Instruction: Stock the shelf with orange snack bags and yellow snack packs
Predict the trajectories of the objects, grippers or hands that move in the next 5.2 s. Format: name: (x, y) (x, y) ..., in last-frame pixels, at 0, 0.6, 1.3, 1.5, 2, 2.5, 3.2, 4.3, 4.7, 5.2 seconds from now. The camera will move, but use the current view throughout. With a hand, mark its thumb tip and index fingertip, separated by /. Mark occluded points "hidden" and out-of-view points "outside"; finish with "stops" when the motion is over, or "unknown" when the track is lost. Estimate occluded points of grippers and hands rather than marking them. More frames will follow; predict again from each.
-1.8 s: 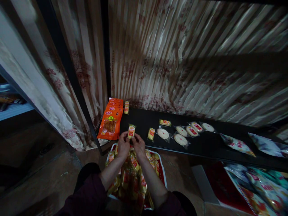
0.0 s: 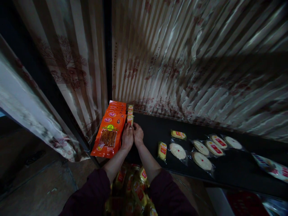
left hand: (130, 127)/(131, 123) (131, 126)/(132, 123) (130, 125)/(131, 122) (131, 125)/(130, 122) (130, 131)/(130, 127) (132, 145)/(133, 140) (130, 169)/(135, 160) (131, 211)/(138, 197) outside/(138, 196) outside/(137, 197)
right hand: (132, 126)/(131, 124) (132, 125)/(132, 123) (132, 123)/(132, 120) (132, 124)/(133, 120) (133, 129)/(136, 124) (134, 143)/(133, 139) (134, 166)/(130, 156) (143, 206)/(138, 191) (137, 183)/(134, 177) (140, 188)/(138, 185)

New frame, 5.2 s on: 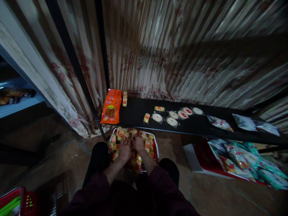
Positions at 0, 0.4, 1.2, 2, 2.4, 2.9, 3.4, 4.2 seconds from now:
left hand: (128, 148)/(131, 141) (128, 149)/(131, 141) (129, 149)/(130, 141) (134, 143)/(135, 137) (132, 139)/(130, 138) (133, 137)/(131, 135) (133, 137)/(131, 132) (134, 135)/(133, 134)

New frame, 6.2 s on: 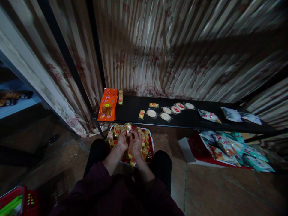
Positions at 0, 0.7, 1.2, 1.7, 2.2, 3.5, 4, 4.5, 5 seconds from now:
yellow snack pack with red label: (129, 128) (130, 128) (130, 128) (131, 125) (129, 123) (124, 111) (123, 107) (122, 105) (122, 104)
right hand: (133, 135)/(130, 133) (129, 135)/(131, 130) (131, 133)/(132, 130) (131, 131)/(131, 127) (130, 129)/(129, 125) (125, 115)/(125, 112) (124, 112)/(124, 109) (124, 109)/(123, 107) (123, 108)/(123, 106)

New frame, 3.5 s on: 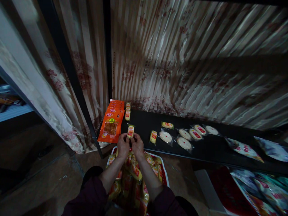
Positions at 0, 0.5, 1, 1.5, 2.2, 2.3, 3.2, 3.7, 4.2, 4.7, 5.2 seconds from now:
yellow snack pack with red label: (130, 131) (129, 126) (129, 123) (128, 121) (128, 119) stops
left hand: (127, 138)/(128, 135) (126, 132)/(127, 128) (126, 129)/(127, 124) (127, 126)/(128, 122) (127, 124)/(129, 121) (128, 124)/(129, 121) (128, 123)/(128, 121) (128, 124)/(127, 121) (128, 126)/(128, 124) (128, 134)/(129, 131) (126, 146)/(130, 141)
right hand: (132, 137)/(132, 133) (131, 132)/(131, 128) (130, 129)/(130, 125) (130, 126)/(129, 123) (129, 125)/(129, 121) (129, 125)/(128, 121) (129, 124)/(129, 119) (129, 124)/(130, 119) (129, 127)/(130, 121) (131, 134)/(130, 128) (130, 144)/(127, 138)

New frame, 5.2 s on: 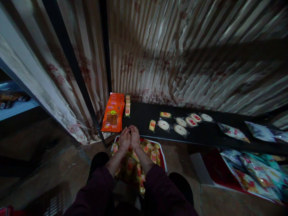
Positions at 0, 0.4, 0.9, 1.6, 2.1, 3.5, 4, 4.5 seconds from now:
yellow snack pack with red label: hidden hidden hidden (135, 151) (134, 148) (136, 148) (135, 144) (135, 144)
left hand: (128, 134)/(131, 130) (128, 146)/(132, 142) (130, 159)/(135, 150) (133, 154)/(134, 146) (133, 150)/(133, 146) unknown
right hand: (131, 133)/(128, 127) (131, 144)/(126, 137) (137, 156)/(132, 148) (139, 155)/(137, 145) stops

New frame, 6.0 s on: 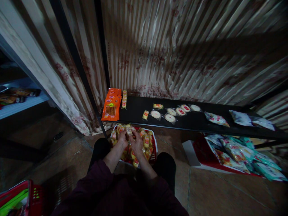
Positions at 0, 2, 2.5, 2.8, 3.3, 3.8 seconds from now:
yellow snack pack with red label: (129, 131) (131, 129) (131, 128) (132, 127) stops

